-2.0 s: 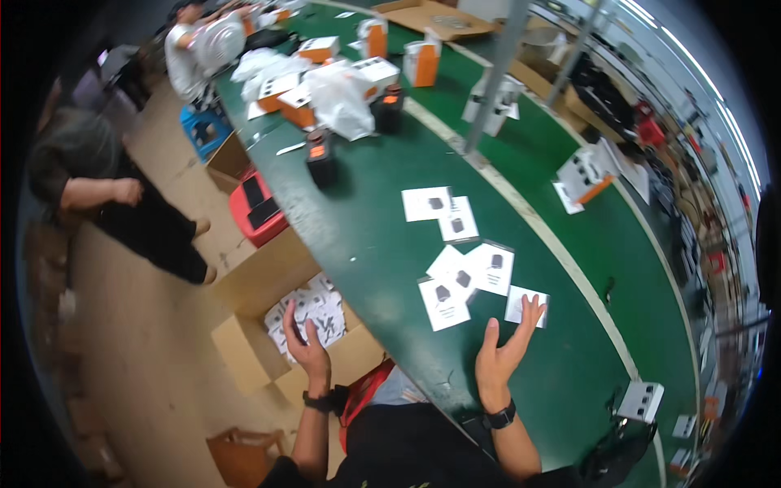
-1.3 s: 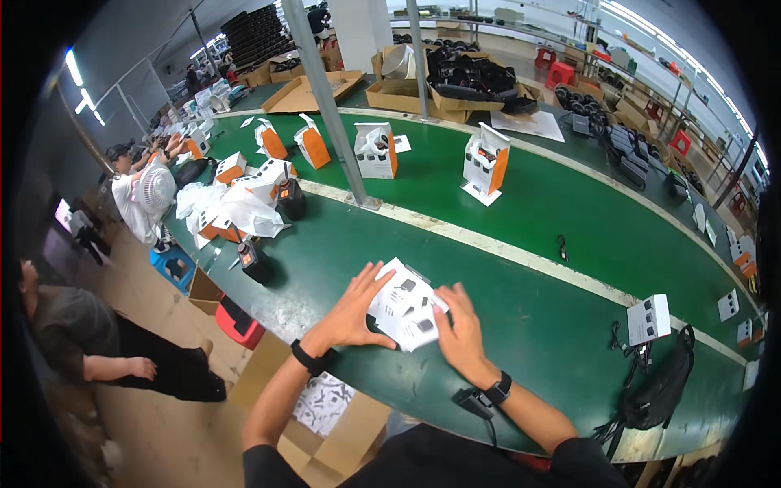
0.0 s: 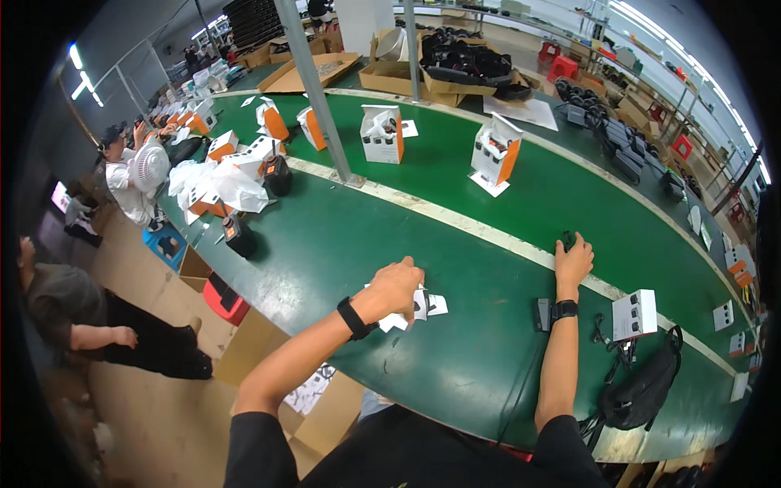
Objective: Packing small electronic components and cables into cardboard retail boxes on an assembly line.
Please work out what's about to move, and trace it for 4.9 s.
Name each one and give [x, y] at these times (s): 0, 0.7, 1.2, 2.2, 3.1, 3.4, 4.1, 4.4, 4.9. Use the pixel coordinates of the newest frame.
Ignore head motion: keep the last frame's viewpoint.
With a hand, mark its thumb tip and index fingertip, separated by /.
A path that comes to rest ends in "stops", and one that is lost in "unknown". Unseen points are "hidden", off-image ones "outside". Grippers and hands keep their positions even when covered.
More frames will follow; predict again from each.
bunch of white instruction cards: [410, 307] [257, 377] hidden hidden hidden hidden hidden hidden hidden
white instruction card: hidden [420, 316] [441, 295] hidden hidden hidden hidden hidden hidden
white and orange retail box: [495, 152] [495, 152] [495, 152] [495, 152] [425, 326] [420, 325] [415, 308] [409, 299] [378, 298]
black bundled cable: [569, 240] [580, 243] [598, 232] hidden [481, 330] [458, 357] [416, 306] [413, 299] hidden
left hand: [409, 322]/[417, 286] [267, 379]/[253, 383] [404, 322]/[368, 288] [264, 359]/[242, 360] [428, 346]/[385, 293] [416, 330]/[367, 289] [413, 335]/[408, 318] [412, 327]/[405, 309] [380, 308]/[382, 298]
right hand: [563, 243]/[581, 233] [578, 244]/[584, 235] [595, 233]/[597, 225] [565, 201]/[573, 199] [451, 350]/[455, 312] [429, 358]/[415, 336] [435, 334]/[435, 316] [426, 321]/[433, 288] [401, 321]/[405, 296]

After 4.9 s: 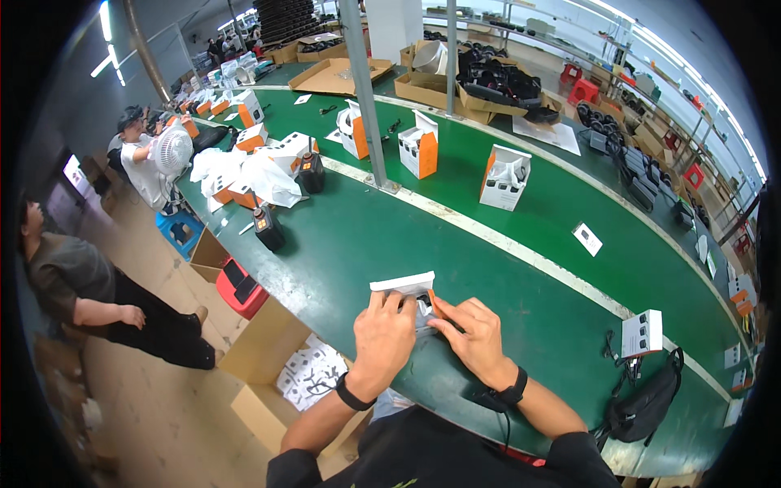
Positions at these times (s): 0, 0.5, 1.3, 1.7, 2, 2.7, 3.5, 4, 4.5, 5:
white and orange retail box: [406, 301] [403, 314] [403, 320] [467, 297] [490, 299] [650, 251] [670, 288] stops
white and orange retail box: [504, 178] [504, 178] [504, 178] [504, 178] [504, 178] [547, 198] [498, 292] stops
white instruction card: [587, 239] [587, 239] [587, 239] [587, 239] [587, 239] [587, 239] [631, 213] [549, 190] [564, 189] [556, 171]
white instruction card: hidden hidden hidden hidden hidden hidden [561, 197] [544, 201] [561, 204] [567, 212]
white instruction card: hidden hidden [389, 126] [389, 126] [389, 126] [389, 126] [389, 126] [389, 126] [389, 126] [394, 143]
left hand: [414, 311]/[417, 301] [380, 308]/[359, 288] [395, 343]/[411, 328] [447, 310]/[452, 280] [466, 313]/[474, 291] [538, 222]/[532, 184] [421, 300]/[409, 232] [358, 343]/[320, 295] [350, 236]/[345, 209] [385, 171]/[394, 145]
right hand: [434, 325]/[440, 301] [428, 333]/[423, 312] [433, 336]/[430, 314] [474, 325]/[471, 294] [494, 323]/[492, 293] [653, 249]/[666, 249] [606, 238]/[612, 232] [544, 203]/[558, 193] [562, 209]/[579, 201] [565, 218]/[578, 212]

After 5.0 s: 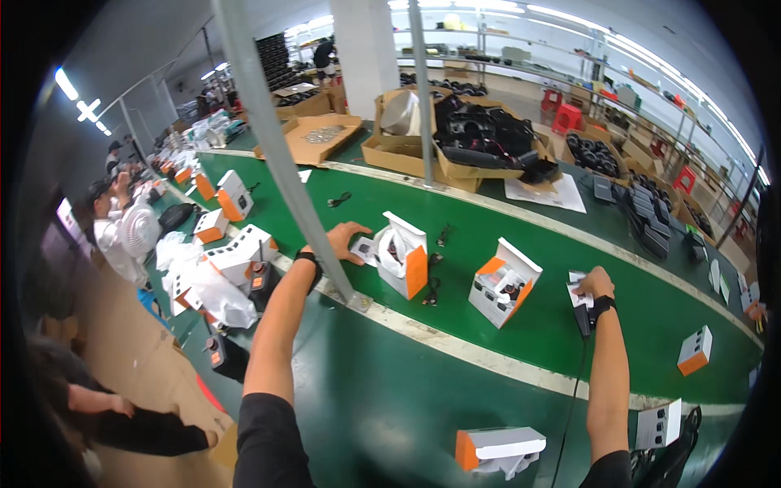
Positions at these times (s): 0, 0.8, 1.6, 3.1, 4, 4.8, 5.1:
white and orange retail box: [499, 450] [499, 450] [499, 450] [468, 465] [462, 481] [455, 474] [450, 475]
white instruction card: [580, 290] outside hidden hidden hidden hidden hidden
white instruction card: [578, 285] [611, 405] hidden hidden hidden hidden hidden
white instruction card: [364, 250] outside [245, 472] hidden hidden hidden hidden
black bundled cable: hidden hidden hidden [628, 423] [472, 461] hidden hidden
left hand: [364, 265]/[372, 231] [299, 419]/[307, 403] [262, 457]/[241, 462] [473, 463]/[426, 415] [432, 468]/[456, 452] [445, 451]/[456, 436] [441, 431]/[420, 401]
right hand: [577, 294]/[591, 283] [609, 417]/[627, 366] outside [620, 438]/[626, 430] [491, 487]/[510, 471] [485, 450]/[481, 443] [473, 454]/[469, 446]

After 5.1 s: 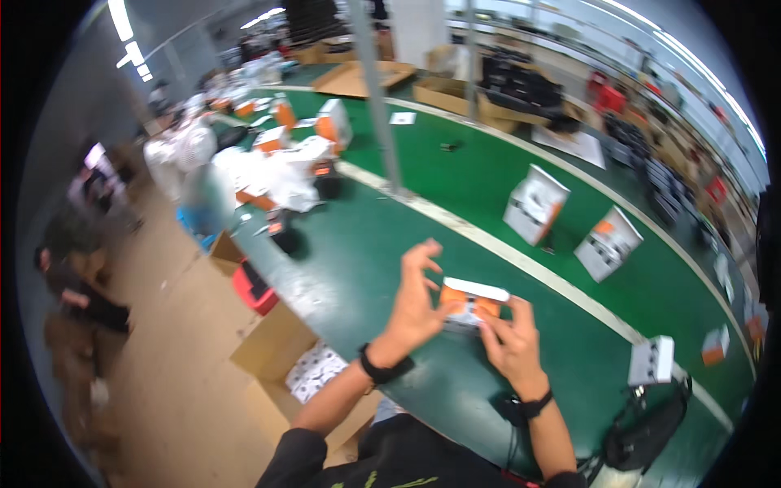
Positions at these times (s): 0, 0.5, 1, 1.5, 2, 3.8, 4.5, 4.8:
white and orange retail box: [471, 305] [477, 311] [494, 313] [694, 295] [710, 324] stops
white and orange retail box: [536, 205] [536, 205] [536, 205] [579, 216] [485, 312] [477, 325] [474, 319] [465, 320]
left hand: [465, 288]/[452, 253] [465, 328]/[478, 312] [468, 335]/[489, 319] [579, 256]/[554, 191] [461, 346]/[437, 268] [461, 351]/[450, 320] [450, 329]/[444, 314] [445, 339]/[449, 318]
right hand: [487, 323]/[485, 310] [491, 330]/[496, 313] [488, 341]/[498, 311] [696, 300]/[714, 295] [679, 316]/[679, 322] [495, 352]/[493, 326] [474, 337]/[474, 315] [463, 348]/[464, 332]

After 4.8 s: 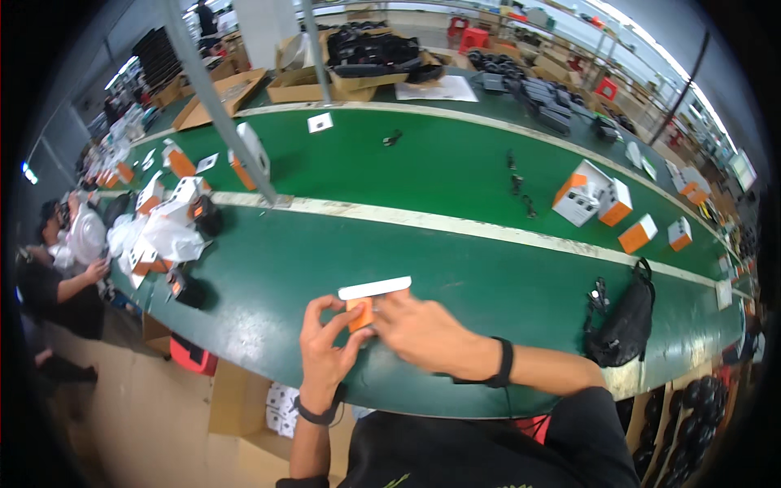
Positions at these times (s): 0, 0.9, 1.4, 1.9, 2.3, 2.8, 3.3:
white and orange retail box: [373, 305] [377, 313] [377, 310] [554, 187] [605, 154] [675, 212] [675, 212]
white instruction card: [320, 122] [320, 122] [320, 122] [320, 122] [320, 122] [320, 122] [380, 118]
bunch of black cables: [517, 184] [517, 184] [517, 184] [517, 184] [517, 184] [569, 169] [543, 186]
left hand: [369, 329]/[361, 308] [376, 333]/[386, 319] [378, 337]/[384, 315] [427, 293]/[435, 247] [533, 226]/[541, 186] [555, 217]/[562, 196] [389, 139]/[371, 125]
right hand: [390, 330]/[382, 314] [417, 323]/[404, 313] [413, 333]/[407, 321] [504, 242]/[503, 223] [584, 188]/[597, 181] [570, 219]/[571, 213] [517, 212]/[529, 206]

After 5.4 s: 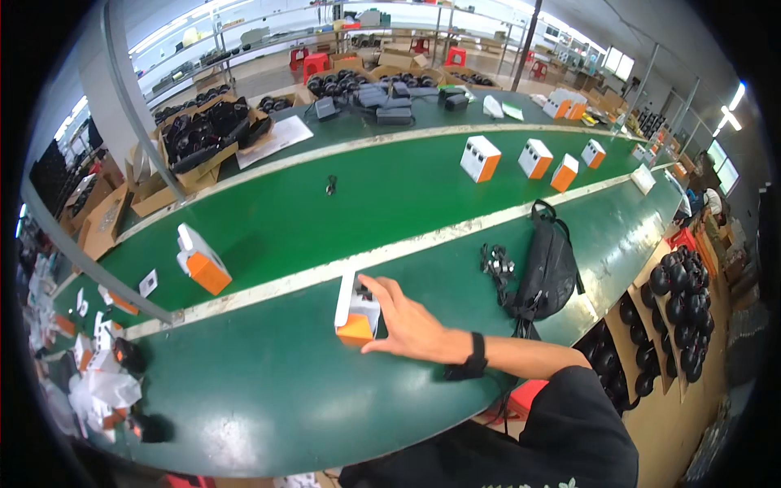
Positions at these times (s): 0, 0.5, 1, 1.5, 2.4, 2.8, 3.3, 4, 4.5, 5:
white and orange retail box: [359, 310] [325, 329] [317, 327] [315, 330] [312, 324] [308, 328] [307, 329] [314, 333] [469, 178] [482, 175]
white and orange retail box: [204, 260] [204, 260] [204, 260] [204, 260] [204, 260] [204, 260] [204, 260] [204, 260] [246, 242] [279, 347]
black bundled cable: hidden hidden [374, 309] [330, 315] hidden hidden hidden hidden hidden hidden
black bundled cable: [331, 185] [331, 185] [331, 185] [331, 185] [331, 185] [331, 185] [331, 185] [331, 185] [331, 185] [343, 172]
left hand: outside [347, 391]/[296, 346] [326, 352]/[284, 296] [325, 349]/[277, 305] [317, 309]/[297, 289] [313, 336]/[289, 302] [314, 351]/[315, 332] [325, 373]/[325, 337] [269, 271]/[210, 233] [346, 367]/[266, 349]
right hand: [373, 344]/[376, 270] [447, 255]/[460, 255] [387, 301]/[382, 275] [333, 314]/[336, 306] [347, 329]/[338, 318] [337, 327]/[333, 320] [346, 329]/[335, 310] [340, 353]/[329, 325] [472, 178]/[485, 164] [374, 170]/[374, 161]

